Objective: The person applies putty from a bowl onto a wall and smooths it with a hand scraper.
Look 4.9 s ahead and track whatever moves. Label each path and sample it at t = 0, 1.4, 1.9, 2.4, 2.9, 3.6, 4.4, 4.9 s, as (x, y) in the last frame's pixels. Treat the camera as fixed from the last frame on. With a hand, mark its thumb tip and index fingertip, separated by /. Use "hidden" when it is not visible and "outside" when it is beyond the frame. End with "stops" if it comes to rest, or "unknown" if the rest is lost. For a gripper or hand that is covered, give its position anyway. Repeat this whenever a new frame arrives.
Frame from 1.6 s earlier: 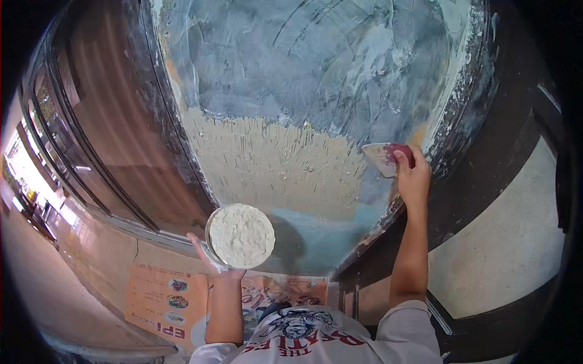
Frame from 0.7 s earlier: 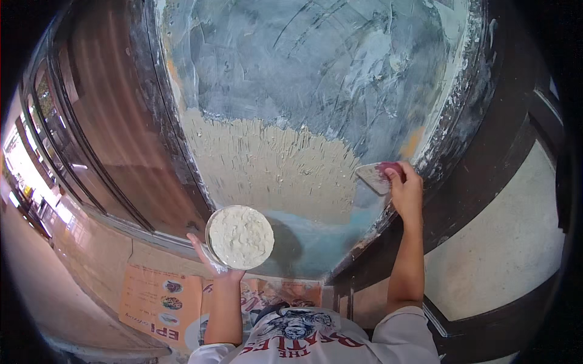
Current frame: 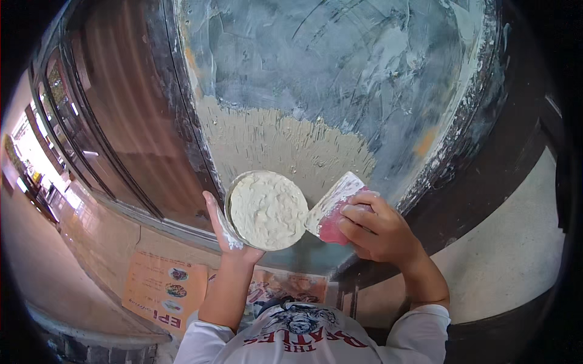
red hand scraper: (335, 210) (404, 167) (392, 158) (400, 149) (398, 156) (399, 157) (401, 157) (395, 166)
right hand: (353, 231)/(344, 225) (417, 158)/(422, 154) (404, 151)/(410, 147) (412, 140)/(417, 139) (408, 149)/(413, 147) (410, 149)/(414, 147) (413, 149)/(417, 149) (406, 158)/(411, 157)

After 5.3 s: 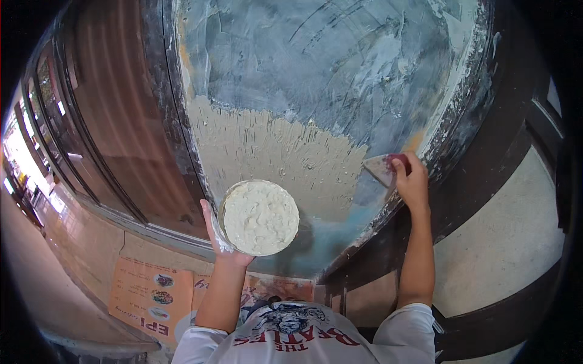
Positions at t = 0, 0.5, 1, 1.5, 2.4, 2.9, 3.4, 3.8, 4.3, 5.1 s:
round bowl of white putty: (260, 217) (260, 219) (262, 222) (261, 224) (255, 223) (256, 220) (260, 221) (252, 223) (248, 224) (254, 225)
red hand scraper: (385, 167) (381, 171) (380, 167) (390, 149) (317, 225) (306, 230) (319, 219) (391, 159) (386, 160) (382, 161)
left hand: (201, 202)/(250, 185) (202, 204)/(250, 187) (204, 206)/(251, 189) (203, 208)/(250, 191) (195, 201)/(247, 186) (199, 201)/(248, 187) (205, 202)/(255, 189) (196, 205)/(242, 190) (192, 207)/(238, 192) (200, 206)/(246, 193)
right hand: (396, 160)/(400, 159) (393, 163)/(396, 160) (392, 158)/(395, 155) (400, 145)/(403, 144) (331, 251)/(324, 250) (322, 253)/(318, 249) (339, 230)/(336, 225) (405, 150)/(409, 149) (397, 151)/(401, 150) (393, 151)/(400, 149)

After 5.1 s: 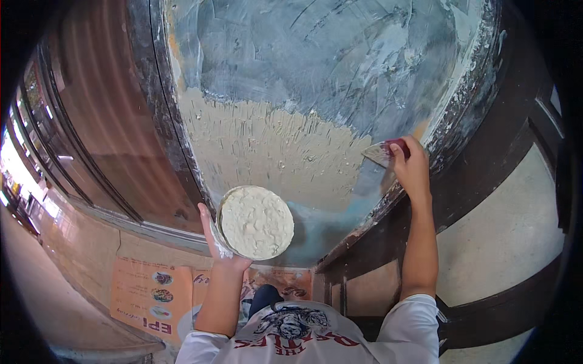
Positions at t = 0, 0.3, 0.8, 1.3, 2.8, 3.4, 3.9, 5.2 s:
round bowl of white putty: (255, 223) (255, 225) (255, 225) (246, 222) (211, 215) (220, 213) (211, 214) (200, 210)
red hand scraper: (383, 152) (391, 143) (382, 152) (389, 148) (272, 222) (279, 216) (382, 147) (378, 147)
left hand: (198, 207)/(245, 190) (197, 207)/(245, 191) (197, 208)/(243, 192) (189, 206)/(236, 189) (152, 190)/(203, 174) (163, 188)/(213, 172) (152, 196)/(196, 176) (146, 197)/(183, 176)
right hand: (395, 142)/(402, 140) (406, 134)/(409, 134) (391, 142)/(396, 139) (399, 138)/(404, 137) (295, 254)/(280, 249) (305, 225)/(297, 215) (399, 139)/(403, 140) (391, 137)/(396, 136)

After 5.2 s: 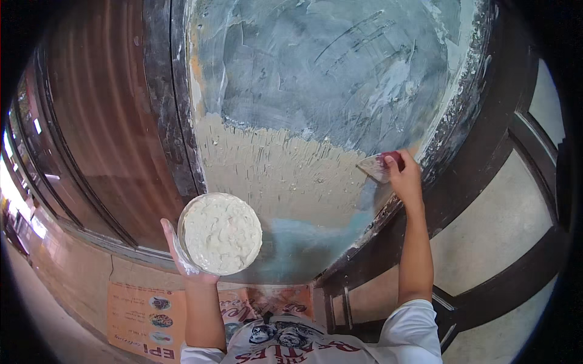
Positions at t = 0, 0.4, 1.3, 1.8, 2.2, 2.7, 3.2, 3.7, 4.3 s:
round bowl of white putty: (220, 234) (215, 236) (216, 240) (219, 243) (221, 246) (218, 244) (221, 241) (220, 243) (243, 246)
red hand scraper: (378, 166) (376, 164) (379, 170) (380, 166) (374, 173) (378, 170) (386, 160) (392, 155) (307, 227)
right hand: (389, 156)/(394, 155) (389, 154)/(393, 154) (388, 160)/(392, 159) (391, 157)/(395, 156) (385, 161)/(389, 160) (387, 161)/(392, 160) (395, 153)/(400, 151) (401, 148)/(405, 148) (311, 203)/(311, 202)

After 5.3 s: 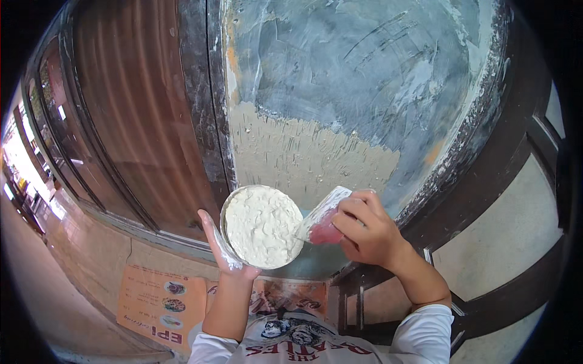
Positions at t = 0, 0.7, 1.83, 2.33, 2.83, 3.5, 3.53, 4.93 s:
round bowl of white putty: (262, 227) (254, 225) (257, 235) (259, 240) (238, 230) (257, 233) (257, 233) (260, 239)
red hand scraper: (325, 217) (318, 206) (310, 195) (331, 202) (410, 152) (407, 144) (409, 143) (405, 156)
left hand: (198, 213)/(250, 191) (183, 220)/(237, 192) (189, 227)/(244, 200) (192, 233)/(245, 208) (177, 229)/(216, 202) (195, 234)/(233, 206) (195, 235)/(233, 207) (201, 244)/(235, 214)
right hand: (343, 231)/(337, 219) (330, 230)/(319, 221) (325, 219)/(317, 206) (346, 210)/(348, 200) (421, 144)/(425, 144) (416, 140)/(421, 138) (417, 139)/(422, 137) (416, 147)/(421, 147)

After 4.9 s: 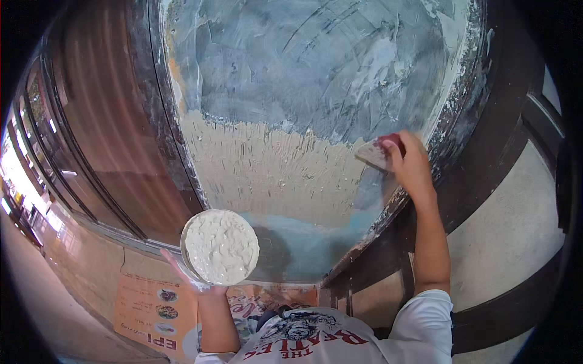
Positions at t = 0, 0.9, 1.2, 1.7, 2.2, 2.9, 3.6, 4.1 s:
round bowl of white putty: (220, 248) (223, 250) (221, 254) (234, 251) (260, 244) (262, 226) (264, 227) (266, 228)
red hand scraper: (376, 151) (379, 153) (385, 142) (374, 159) (334, 211) (334, 188) (303, 194) (310, 186)
left hand: (162, 252)/(195, 222) (163, 256)/(198, 225) (162, 259)/(196, 228) (174, 252)/(215, 222) (194, 237)/(242, 214) (190, 217)/(244, 190) unknown
right hand: (389, 141)/(395, 140) (389, 144)/(395, 142) (396, 131)/(403, 133) (382, 145)/(385, 147) (329, 194)/(330, 195) (359, 188)/(354, 178) (330, 229)/(317, 218) (328, 229)/(317, 218)

